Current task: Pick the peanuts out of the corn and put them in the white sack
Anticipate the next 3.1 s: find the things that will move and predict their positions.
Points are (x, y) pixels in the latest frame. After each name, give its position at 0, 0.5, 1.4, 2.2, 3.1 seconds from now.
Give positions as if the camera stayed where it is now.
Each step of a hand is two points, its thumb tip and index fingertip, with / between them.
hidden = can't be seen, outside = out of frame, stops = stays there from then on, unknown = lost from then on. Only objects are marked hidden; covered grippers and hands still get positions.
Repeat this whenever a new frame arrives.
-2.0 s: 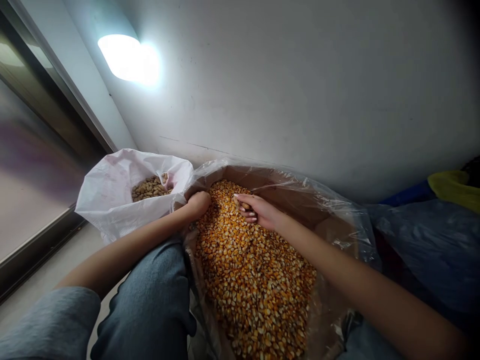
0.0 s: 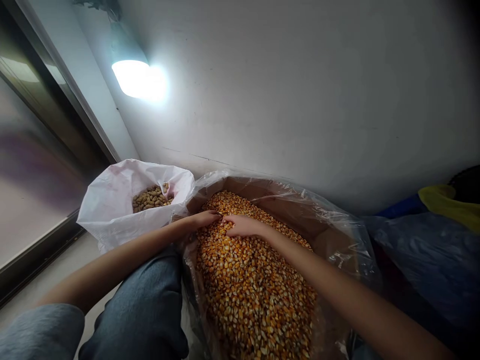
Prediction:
left hand: (221, 217)/(222, 220) (223, 218)/(229, 210) (210, 229)/(215, 228) (215, 210)/(214, 212) (221, 218)/(219, 216)
right hand: (229, 234)/(220, 225) (251, 236)/(242, 233) (253, 214)/(250, 218) (236, 223)/(236, 218) (240, 220)/(245, 222)

